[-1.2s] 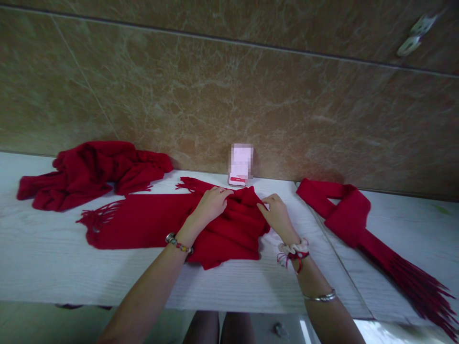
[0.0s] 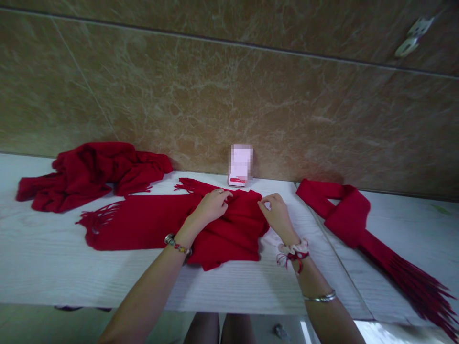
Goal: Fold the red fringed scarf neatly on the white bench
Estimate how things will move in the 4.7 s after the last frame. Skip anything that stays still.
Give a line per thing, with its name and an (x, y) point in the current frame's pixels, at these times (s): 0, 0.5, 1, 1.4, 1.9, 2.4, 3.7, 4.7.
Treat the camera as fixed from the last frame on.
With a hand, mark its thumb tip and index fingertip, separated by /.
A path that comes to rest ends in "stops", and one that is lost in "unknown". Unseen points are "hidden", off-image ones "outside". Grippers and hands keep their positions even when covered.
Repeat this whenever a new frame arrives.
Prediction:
left hand: (223, 202)/(231, 197) (230, 208)/(232, 209) (219, 192)/(218, 198) (223, 207)/(225, 204) (224, 198)/(227, 200) (228, 206)/(230, 206) (222, 206)/(224, 209) (218, 205)/(224, 203)
right hand: (260, 202)/(258, 204) (261, 200)/(260, 203) (272, 202)/(274, 208) (262, 203)/(263, 209) (258, 210)/(265, 221) (259, 204)/(260, 205) (261, 210)/(264, 213) (262, 211)/(264, 209)

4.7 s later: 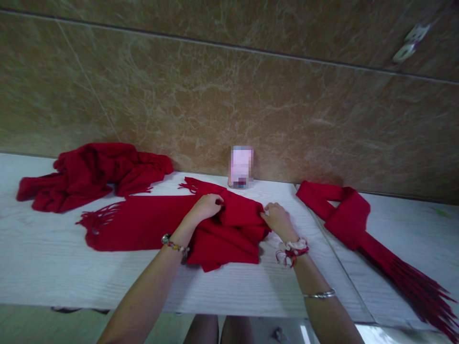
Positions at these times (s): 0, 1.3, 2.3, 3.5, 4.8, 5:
left hand: (218, 206)/(224, 204) (218, 200)/(223, 199) (219, 201)/(223, 200) (220, 192)/(224, 191) (218, 209)/(226, 204) (212, 199)/(218, 194)
right hand: (262, 213)/(265, 211) (254, 199)/(253, 203) (268, 200)/(270, 203) (278, 194)/(279, 200) (306, 207)/(305, 209) (282, 205)/(280, 199)

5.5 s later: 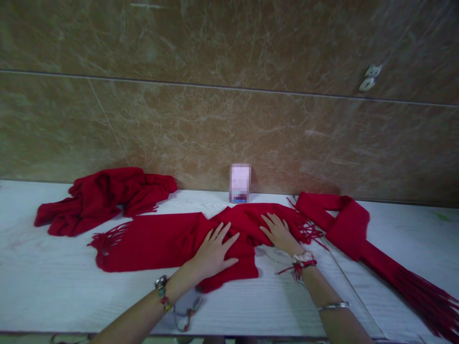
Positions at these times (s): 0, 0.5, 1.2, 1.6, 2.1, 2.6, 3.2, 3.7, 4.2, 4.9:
red fringed scarf: (201, 234) (192, 236) (210, 231) (188, 230) (189, 231) (188, 230) stops
left hand: (235, 261)/(239, 234) (145, 249)/(167, 247) (201, 232)/(204, 219) (223, 222)/(220, 210) (229, 223)/(227, 212) stops
right hand: (262, 228)/(259, 217) (257, 232)/(257, 218) (259, 232)/(258, 220) (256, 235)/(258, 220) (281, 221)/(281, 214) (272, 216)/(269, 209) (254, 203)/(252, 191) (245, 194)/(245, 181) (267, 213)/(265, 207) (272, 209)/(272, 206)

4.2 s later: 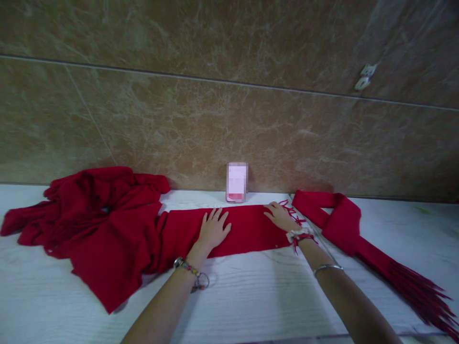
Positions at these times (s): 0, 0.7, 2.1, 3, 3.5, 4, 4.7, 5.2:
right hand: (265, 212)/(262, 206) (270, 208)/(269, 205) (286, 224)/(276, 220) (300, 222)/(293, 226) (301, 224)/(295, 229) (306, 224)/(303, 227) (301, 227)/(297, 229) (304, 231)/(298, 232)

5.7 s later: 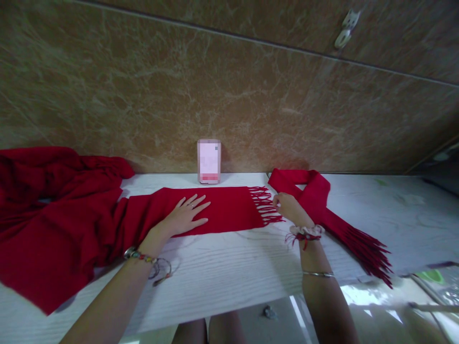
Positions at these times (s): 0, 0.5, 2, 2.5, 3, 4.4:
right hand: (279, 206)/(271, 208) (274, 204)/(268, 203) (282, 214)/(275, 218) (277, 213)/(269, 212) (259, 210)/(263, 199) (244, 210)/(241, 198)

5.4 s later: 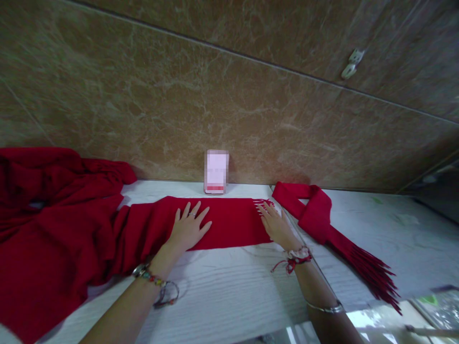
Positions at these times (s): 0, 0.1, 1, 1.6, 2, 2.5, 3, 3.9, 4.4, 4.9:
right hand: (261, 219)/(255, 207) (248, 223)/(241, 209) (249, 219)/(247, 206) (256, 214)/(254, 205) (218, 214)/(216, 202) (259, 208)/(258, 199) (232, 226)/(228, 212) (229, 222)/(226, 209) (221, 215)/(220, 203) (221, 216)/(221, 203)

